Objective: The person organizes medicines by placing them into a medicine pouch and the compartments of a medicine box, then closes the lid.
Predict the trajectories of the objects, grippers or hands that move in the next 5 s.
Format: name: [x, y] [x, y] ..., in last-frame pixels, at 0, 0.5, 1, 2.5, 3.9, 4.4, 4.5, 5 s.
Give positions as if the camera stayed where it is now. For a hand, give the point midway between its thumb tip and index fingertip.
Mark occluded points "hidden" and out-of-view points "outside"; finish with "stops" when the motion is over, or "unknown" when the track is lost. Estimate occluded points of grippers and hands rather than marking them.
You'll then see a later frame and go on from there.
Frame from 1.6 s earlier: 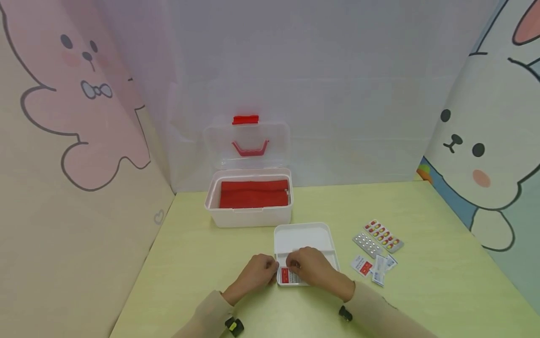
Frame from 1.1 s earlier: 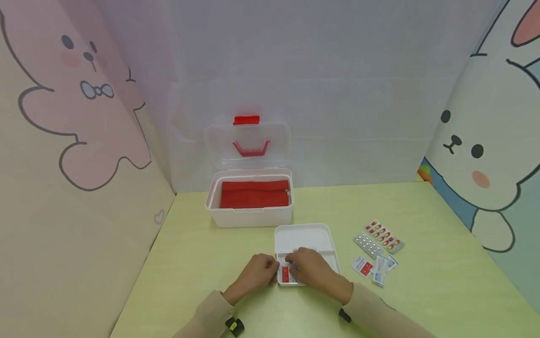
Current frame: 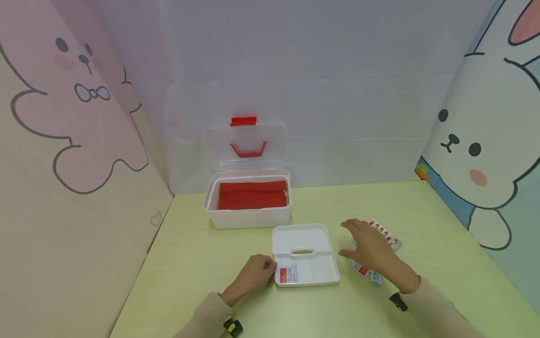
red and white wipe packet: [360, 269] [360, 269] [361, 265] [357, 255] [294, 256] [286, 270] [286, 272] [287, 275]
right hand: [340, 239] [360, 253] [360, 265] [357, 246] [296, 250] [287, 262] [287, 265] [286, 267]

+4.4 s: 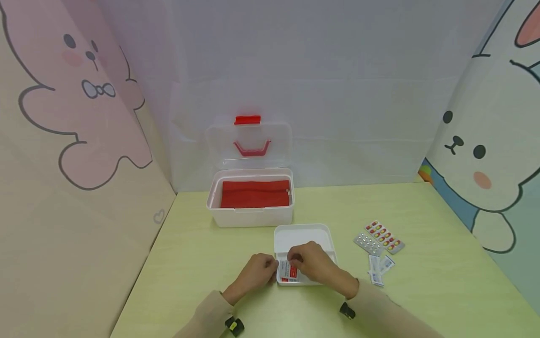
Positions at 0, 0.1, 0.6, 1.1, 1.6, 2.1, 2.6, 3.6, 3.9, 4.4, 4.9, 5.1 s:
white and blue wrapped bandage: [375, 270] [375, 270] [375, 270] [375, 270] [375, 270] [375, 270] [375, 270] [376, 268] [375, 269] [368, 250] [343, 241] [329, 244]
right hand: [290, 262] [289, 264] [289, 267] [291, 264] [311, 241] [340, 239] [362, 251] [369, 261] [372, 258] [367, 238] [342, 230] [329, 232]

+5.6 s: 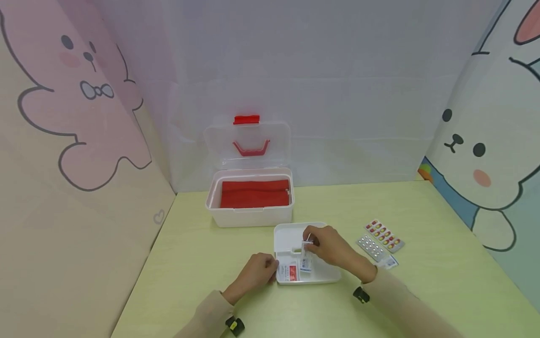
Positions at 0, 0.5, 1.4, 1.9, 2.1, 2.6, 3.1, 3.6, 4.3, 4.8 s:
white and blue wrapped bandage: [388, 263] [388, 263] [388, 263] [388, 263] [388, 263] [388, 263] [388, 263] [388, 263] [376, 263] [378, 264]
right hand: [304, 245] [301, 257] [300, 258] [300, 254] [302, 250] [327, 240] [357, 240] [373, 250] [376, 261] [377, 263]

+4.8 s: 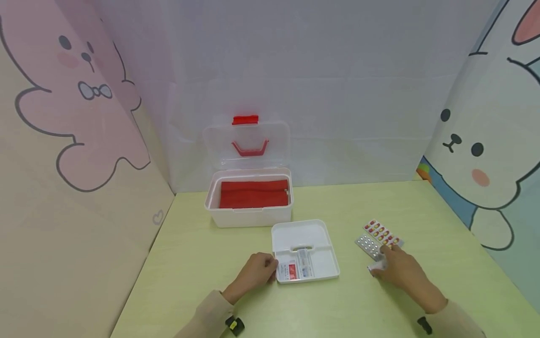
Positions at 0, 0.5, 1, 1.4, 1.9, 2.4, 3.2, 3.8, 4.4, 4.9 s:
white and blue wrapped bandage: [377, 265] [380, 262] [374, 249] [360, 241] [332, 238] [309, 247] [307, 265] [307, 265] [305, 262] [304, 261]
right hand: [376, 263] [383, 258] [377, 239] [362, 229] [332, 228] [306, 238] [300, 253] [301, 253] [301, 248] [312, 234]

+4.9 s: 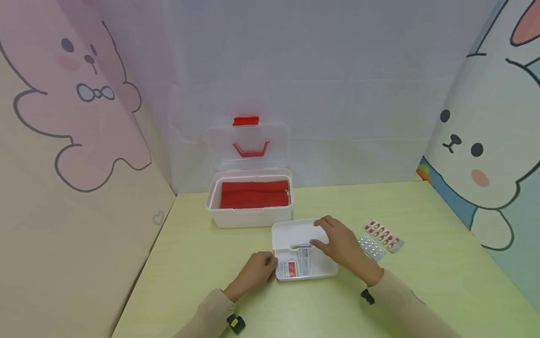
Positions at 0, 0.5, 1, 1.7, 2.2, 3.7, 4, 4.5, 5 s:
silver pill blister pack: [372, 248] [372, 248] [372, 248] [367, 242] [366, 247] [367, 238] [358, 235] [335, 244] [323, 256]
right hand: [312, 234] [336, 221] [357, 230] [365, 242] [368, 249] [365, 227] [356, 223] [337, 234] [322, 245]

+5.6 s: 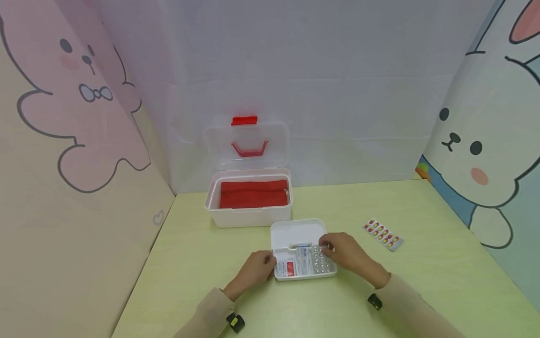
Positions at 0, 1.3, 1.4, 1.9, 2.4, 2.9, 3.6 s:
red and yellow capsule blister pack: [384, 235] [384, 235] [384, 235] [384, 235] [378, 230] [380, 230] [371, 220]
right hand: [321, 249] [350, 222] [358, 222] [385, 228] [388, 234] [386, 236] [376, 215]

